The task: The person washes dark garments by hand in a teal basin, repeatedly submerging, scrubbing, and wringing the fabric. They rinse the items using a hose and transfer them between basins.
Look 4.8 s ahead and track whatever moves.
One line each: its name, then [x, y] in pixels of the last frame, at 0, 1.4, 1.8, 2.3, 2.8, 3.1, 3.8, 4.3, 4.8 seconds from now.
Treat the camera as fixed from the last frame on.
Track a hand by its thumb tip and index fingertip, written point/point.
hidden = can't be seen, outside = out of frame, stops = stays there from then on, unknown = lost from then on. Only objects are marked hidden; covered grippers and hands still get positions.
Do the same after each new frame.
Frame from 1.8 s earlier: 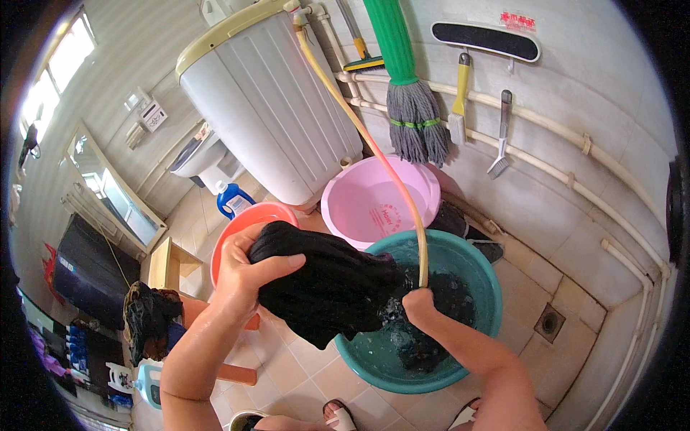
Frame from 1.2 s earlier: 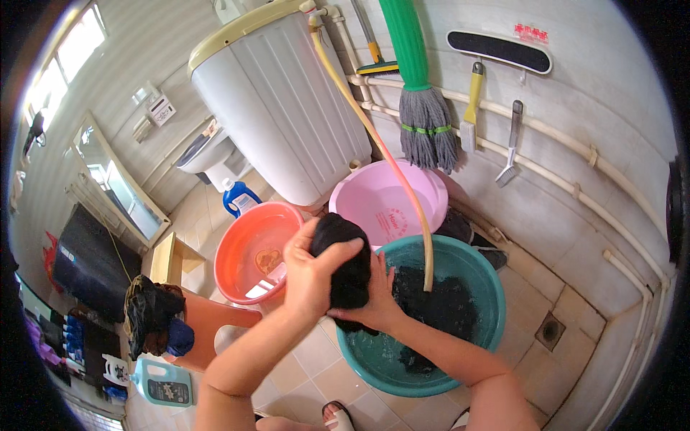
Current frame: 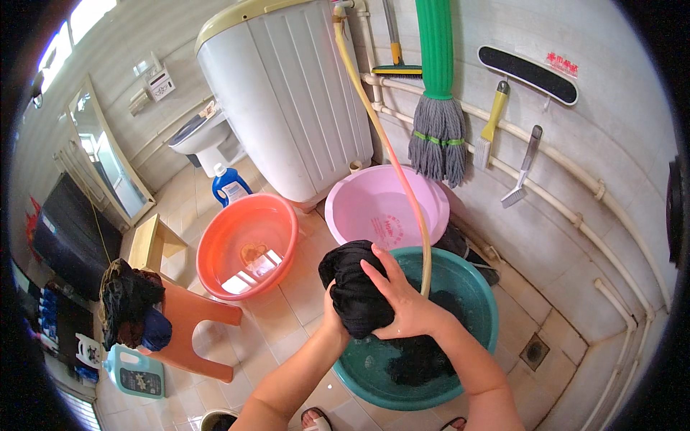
black garment with gray mesh panel: [356, 289] [382, 337] [383, 313] [376, 298] [322, 262] [305, 253] [269, 280] [254, 282] [259, 293]
yellow and pink rubber hose: [390, 152] [390, 152] [390, 152] [390, 152] [392, 156] [388, 157] [362, 127] [334, 124] [329, 140]
left hand: [342, 273]/[363, 263] [391, 371]/[398, 367] [368, 344]/[392, 320] [362, 302]/[361, 297] [297, 252]/[301, 244] [281, 239]/[288, 226] [257, 245]/[264, 237] [246, 252]/[254, 246] [243, 245]/[261, 255]
right hand: [371, 335]/[366, 259] [368, 326]/[365, 320] [391, 290]/[382, 287] [406, 282]/[398, 274] [423, 268]/[437, 265] [411, 272]/[416, 274] [312, 192]/[320, 197] [270, 211]/[280, 217] [261, 225]/[276, 226]

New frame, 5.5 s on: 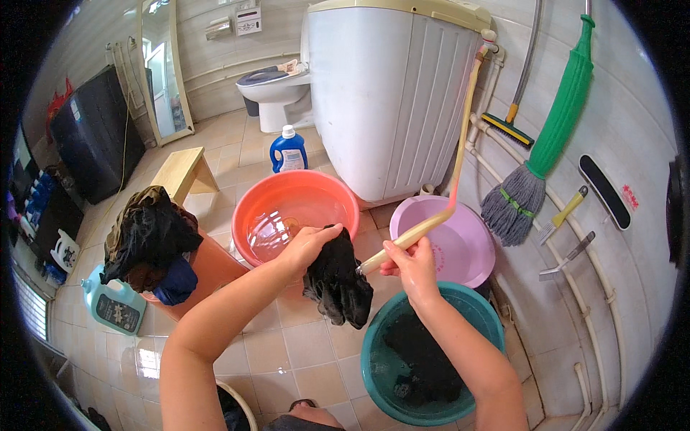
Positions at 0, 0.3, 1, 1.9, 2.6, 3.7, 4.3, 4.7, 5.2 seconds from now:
black garment with gray mesh panel: [337, 279] [332, 282] [346, 285] [335, 269] [320, 270] [341, 273] [325, 274] [320, 274] [312, 255]
yellow and pink rubber hose: [457, 178] [466, 181] [466, 179] [463, 182] [472, 185] [463, 180] [466, 207] [455, 203] [457, 198]
left hand: [340, 225]/[345, 243] [349, 254]/[350, 253] [322, 247]/[327, 237] [310, 233]/[334, 225] [278, 225]/[306, 216] [319, 236]/[338, 230] [290, 229]/[316, 221] [278, 232]/[309, 221] [264, 217]/[302, 208]
right hand: [388, 240]/[401, 241] [401, 243]/[414, 244] [406, 229]/[414, 233] [386, 232]/[391, 238] [402, 243]/[416, 244] [404, 228]/[410, 232] [422, 292]/[424, 293] [415, 331]/[408, 317] [382, 336]/[386, 338]

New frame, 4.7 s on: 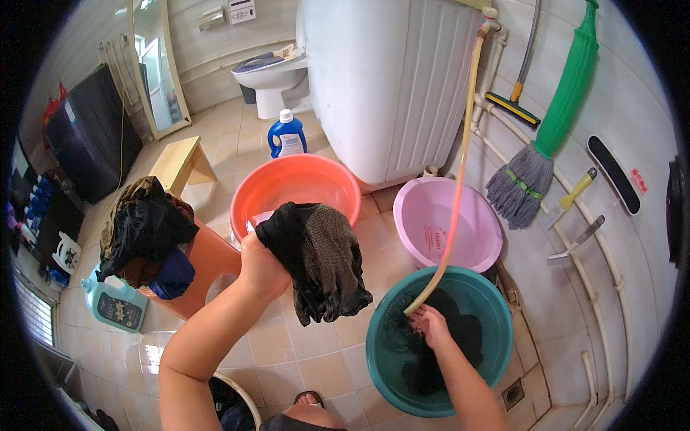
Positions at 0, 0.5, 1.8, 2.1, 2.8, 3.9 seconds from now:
black garment with gray mesh panel: [319, 260] [309, 240] [287, 346] [273, 341] [321, 355] [317, 347]
yellow and pink rubber hose: [460, 183] [465, 179] [447, 191] stops
left hand: [273, 216]/[306, 204] [257, 200]/[298, 189] [258, 337]/[291, 324] [251, 334]/[268, 325] [338, 377]/[332, 368] [296, 346]/[292, 334]
right hand: [422, 318]/[414, 304] [387, 324]/[392, 327] [286, 355]/[286, 327] [289, 381]/[290, 320] [309, 357]/[307, 361] [342, 317]/[320, 316]

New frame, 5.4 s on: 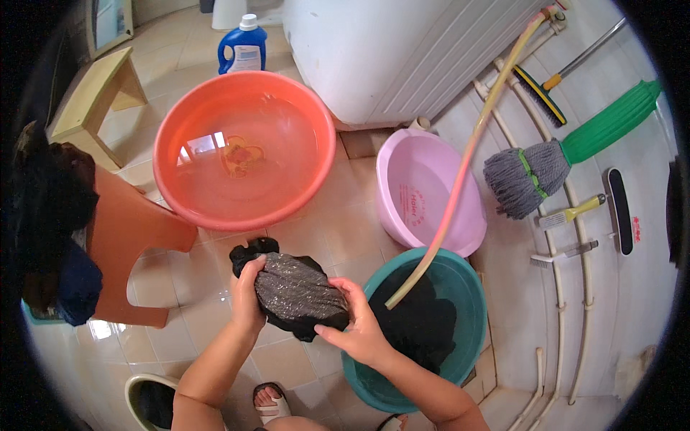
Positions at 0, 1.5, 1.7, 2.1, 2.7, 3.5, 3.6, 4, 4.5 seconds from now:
black garment with gray mesh panel: [293, 291] [415, 346] [404, 351] [418, 340] [430, 340] [413, 341] [413, 343] [437, 327] [427, 332]
left hand: [261, 264]/[266, 253] [410, 339]/[389, 326] [401, 340]/[378, 331] [406, 345]/[399, 319] [392, 345]/[391, 326] [423, 318]/[424, 312] [419, 325]/[420, 317] [440, 334]/[428, 314] [426, 349]/[410, 312]
right hand: [317, 325]/[329, 279] [435, 341]/[448, 321] [414, 342]/[427, 320] [451, 326]/[452, 325] [474, 324]/[481, 317] [405, 345]/[418, 334] [406, 346]/[418, 342] [445, 319]/[453, 309] [441, 319]/[441, 313]

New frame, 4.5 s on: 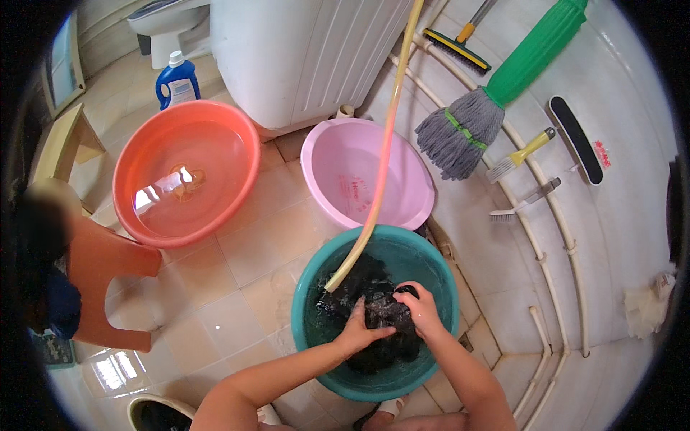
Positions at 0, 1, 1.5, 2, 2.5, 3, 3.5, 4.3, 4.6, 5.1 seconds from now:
black garment with gray mesh panel: [388, 312] [366, 325] [263, 265] [242, 245] [265, 242] [283, 247] [305, 256] [273, 257] [268, 250] [272, 247]
yellow and pink rubber hose: [386, 145] [386, 145] [402, 128] [441, 135] [450, 136] [458, 136] [456, 135] [448, 140] [447, 142] [440, 138]
left hand: [392, 330]/[369, 295] [389, 352]/[387, 328] [269, 257]/[263, 235] [251, 205]/[246, 196] [270, 193]/[259, 189] [251, 214]/[272, 187] [252, 225]/[286, 219] [209, 217]/[249, 199] [185, 190]/[239, 173] [182, 189]/[251, 163]
right hand: [397, 295]/[397, 290] [360, 272]/[359, 286] [347, 228]/[347, 230] [356, 187]/[351, 189] [371, 181]/[363, 184] [392, 171]/[382, 174] [387, 164]/[377, 166] [371, 181]/[368, 183] [365, 187]/[363, 189] [351, 192]/[352, 194]

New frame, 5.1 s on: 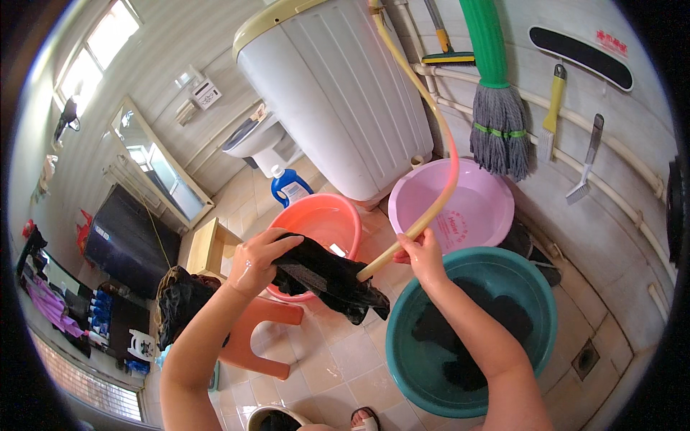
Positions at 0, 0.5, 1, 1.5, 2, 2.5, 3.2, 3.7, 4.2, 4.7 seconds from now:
black garment with gray mesh panel: [327, 278] [322, 280] [332, 292] [319, 276] [311, 278] [311, 272] [315, 274] [302, 274] [307, 280] [315, 286]
yellow and pink rubber hose: [454, 159] [445, 162] [436, 158] [446, 152] [445, 159] [443, 159] [435, 161] [443, 162] [437, 158] [438, 153]
left hand: [275, 256]/[299, 238] [275, 252]/[274, 242] [286, 259]/[286, 260] [279, 258]/[299, 247] [262, 257]/[287, 243] [268, 252]/[290, 236] [272, 251]/[296, 234] [257, 251]/[279, 237] [273, 238]/[274, 235] [280, 234]/[278, 233]
right hand: [401, 233]/[408, 233] [402, 239]/[411, 239] [383, 214]/[383, 219] [386, 204]/[387, 208] [385, 218]/[390, 221] [387, 224]/[391, 226] [387, 234]/[391, 236] [396, 241]/[399, 243] [384, 226]/[384, 228] [377, 214]/[376, 216]

